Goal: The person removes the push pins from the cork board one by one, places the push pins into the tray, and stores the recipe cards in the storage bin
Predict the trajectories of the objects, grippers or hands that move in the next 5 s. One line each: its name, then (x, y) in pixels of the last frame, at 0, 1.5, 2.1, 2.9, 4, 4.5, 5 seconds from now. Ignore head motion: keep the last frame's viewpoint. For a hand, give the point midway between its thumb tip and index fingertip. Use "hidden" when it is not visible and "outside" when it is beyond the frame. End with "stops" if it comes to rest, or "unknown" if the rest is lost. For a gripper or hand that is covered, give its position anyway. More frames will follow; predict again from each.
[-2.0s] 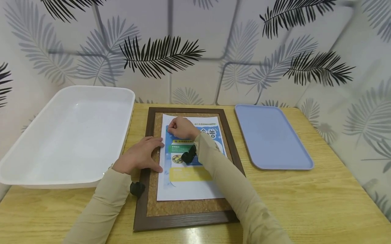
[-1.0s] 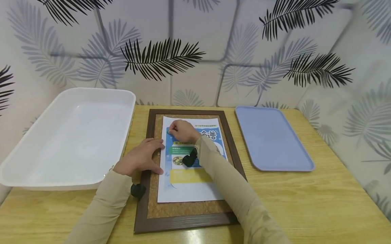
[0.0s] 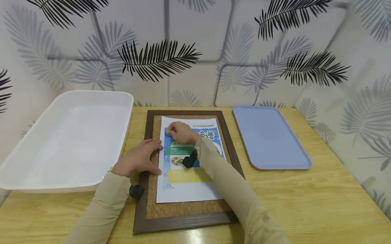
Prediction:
green push pin: (166, 132) (208, 136) (243, 133) (249, 137) hidden (248, 138) (248, 138)
right hand: (171, 132) (209, 136) (241, 133) (248, 135) (223, 141) stops

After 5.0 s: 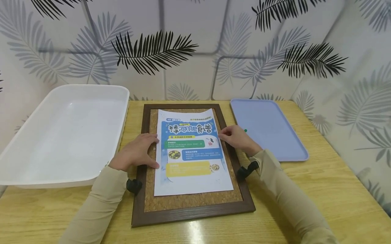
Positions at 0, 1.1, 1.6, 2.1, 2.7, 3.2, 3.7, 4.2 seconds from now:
colorful printed recipe sheet: (191, 150) (191, 149) (193, 141) (193, 138) (190, 141) (187, 135) (168, 130) (128, 125)
right hand: (218, 135) (214, 135) (216, 127) (217, 126) (213, 127) (209, 119) (195, 114) (164, 115)

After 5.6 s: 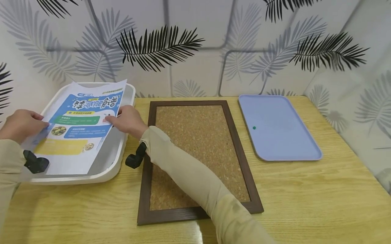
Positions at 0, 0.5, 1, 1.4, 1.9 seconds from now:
colorful printed recipe sheet: (77, 127) (80, 138) (84, 139) stops
right hand: (119, 119) (119, 116) (119, 118) (121, 118) (133, 119)

